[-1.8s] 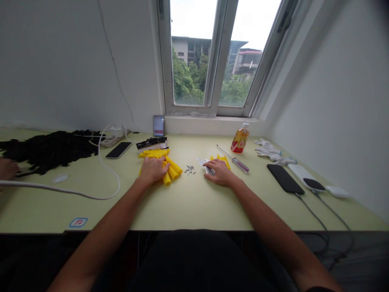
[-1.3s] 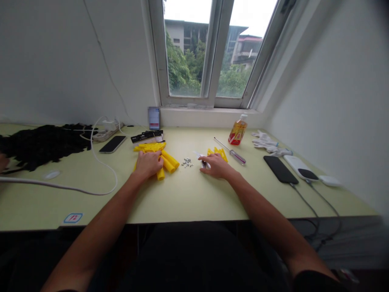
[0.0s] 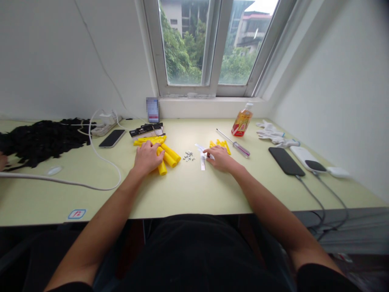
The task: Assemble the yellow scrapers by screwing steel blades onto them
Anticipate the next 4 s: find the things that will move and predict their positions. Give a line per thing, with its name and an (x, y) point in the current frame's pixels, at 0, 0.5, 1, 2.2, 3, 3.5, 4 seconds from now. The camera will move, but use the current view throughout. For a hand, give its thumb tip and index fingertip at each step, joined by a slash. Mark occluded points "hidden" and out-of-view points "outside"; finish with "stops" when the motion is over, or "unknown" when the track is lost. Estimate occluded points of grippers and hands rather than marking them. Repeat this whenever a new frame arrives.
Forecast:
yellow scraper handle: (160, 162) (160, 162) (160, 162) (162, 165) (186, 143) (194, 166) (191, 165)
steel blade: hidden hidden hidden (206, 160) (210, 147) (205, 159) (202, 156)
left hand: (164, 151)/(160, 146) (162, 153)/(160, 148) (161, 153)/(160, 150) (167, 157)/(162, 154) (181, 155)/(175, 152) (193, 177)/(190, 174) (192, 178)/(190, 176)
right hand: (207, 158)/(203, 155) (208, 158)/(203, 155) (208, 160)/(204, 156) (210, 165)/(201, 159) (205, 142)/(204, 132) (201, 153)/(201, 144) (198, 152)/(199, 153)

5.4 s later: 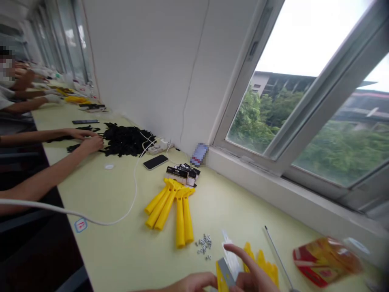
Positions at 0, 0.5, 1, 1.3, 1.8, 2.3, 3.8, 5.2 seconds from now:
yellow scraper handle: (220, 282) outside (169, 277) (167, 259) (169, 248) (167, 256) (155, 285) (155, 283)
steel blade: (227, 273) (206, 286) (211, 265) (206, 241) (198, 219) (200, 225) (193, 253) (194, 262)
left hand: outside/(223, 286) outside/(196, 279) (198, 271)/(202, 261) (195, 247)/(196, 240) (192, 227)/(189, 222) (192, 235)/(190, 227) (197, 253)/(190, 264) (197, 255)/(189, 268)
right hand: (227, 278)/(223, 246) (203, 271)/(205, 242) (211, 261)/(211, 237) (224, 252)/(219, 242) (212, 247)/(208, 243) (212, 245)/(210, 246) (195, 259)/(196, 245) (254, 269)/(253, 248)

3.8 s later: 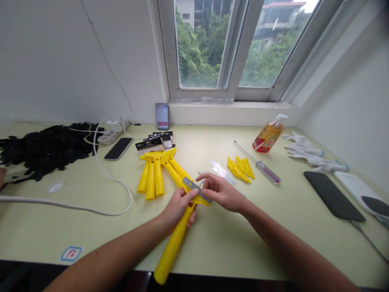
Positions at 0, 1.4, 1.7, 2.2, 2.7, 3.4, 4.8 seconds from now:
steel blade: (197, 190) (201, 195) (202, 197) (203, 197) (203, 199) (199, 192) (204, 191)
yellow clamp plate: hidden (237, 168) (228, 175) (217, 176) (214, 184) (199, 200) (202, 197)
left hand: (200, 188)/(198, 197) (201, 189)/(199, 201) (200, 187)/(203, 203) (202, 195)/(204, 201) (202, 198)/(204, 197) (201, 196)/(201, 194) (205, 196)/(203, 199)
right hand: (200, 192)/(197, 184) (238, 169)/(233, 159) (229, 173)/(233, 172) (221, 178)/(219, 176) (215, 188)/(213, 185) (203, 200)/(202, 202) (207, 192)/(204, 178)

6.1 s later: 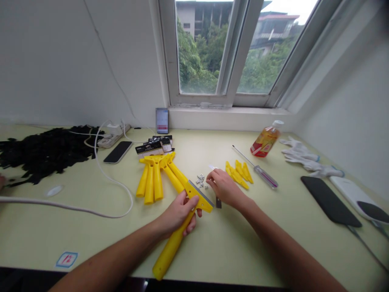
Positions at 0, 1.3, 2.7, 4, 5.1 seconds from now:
yellow scraper handle: (177, 231) (176, 233) (186, 196) (190, 179) (182, 168)
steel blade: (202, 194) (200, 193) (195, 159) (198, 145) (178, 137)
yellow clamp plate: (199, 199) (197, 198) (195, 164) (199, 151) (179, 141)
screwdriver with clear purple handle: (256, 168) (256, 168) (256, 168) (256, 168) (256, 153)
small silver screw: hidden (191, 192) (191, 164) hidden hidden
left hand: (201, 195)/(197, 200) (202, 197)/(199, 201) (200, 173)/(194, 178) (209, 160)/(205, 166) (190, 145)/(186, 147)
right hand: (207, 181)/(207, 184) (201, 202)/(207, 207) (213, 168)/(209, 170) (214, 151)/(212, 152) (255, 158)/(257, 160)

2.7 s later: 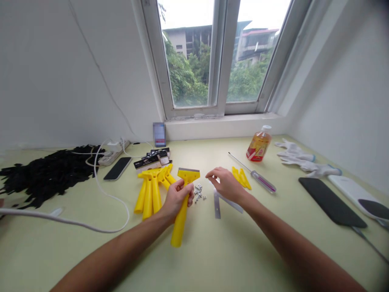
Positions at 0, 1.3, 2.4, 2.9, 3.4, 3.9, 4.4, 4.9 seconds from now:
yellow scraper handle: (182, 207) (184, 190) (177, 179) (178, 181) (179, 182) (176, 180) (176, 180) (172, 177)
steel blade: (189, 170) (189, 156) (172, 150) (173, 150) (175, 151) (174, 149) (174, 148) (169, 145)
yellow clamp plate: (189, 174) (190, 162) (173, 153) (173, 154) (176, 155) (174, 153) (175, 152) (170, 150)
screwdriver with clear purple handle: (252, 173) (252, 173) (248, 158) (230, 155) (228, 156) (219, 160) (223, 150) (218, 149)
small silver screw: (185, 174) hidden hidden hidden hidden (171, 155) (168, 153) (165, 151)
left hand: (194, 183)/(189, 189) (200, 170)/(197, 175) (183, 156)/(180, 158) (184, 157)/(181, 160) (186, 159)/(183, 162) (185, 158)/(183, 162) (185, 156)/(181, 157) (180, 152)/(178, 155)
right hand: (209, 176)/(205, 179) (205, 161)/(203, 161) (250, 163)/(252, 164) (236, 158)/(230, 152) (233, 160)/(228, 154) (238, 170)/(224, 158) (249, 147)/(251, 139) (241, 157)/(241, 140)

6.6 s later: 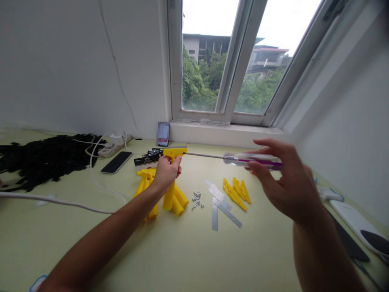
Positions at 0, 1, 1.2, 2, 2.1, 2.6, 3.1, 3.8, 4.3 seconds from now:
screwdriver with clear purple handle: (230, 158) (227, 156) (225, 156) (228, 156) (225, 156) (226, 155) (230, 156) (216, 165) (216, 171)
right hand: (251, 163)/(255, 139) (243, 165)/(249, 140) (243, 159)/(244, 146) (246, 154)/(253, 142) (239, 161)/(244, 146) (243, 154)/(244, 144) (248, 149)/(246, 148) (224, 170)/(220, 162) (227, 173)/(220, 168)

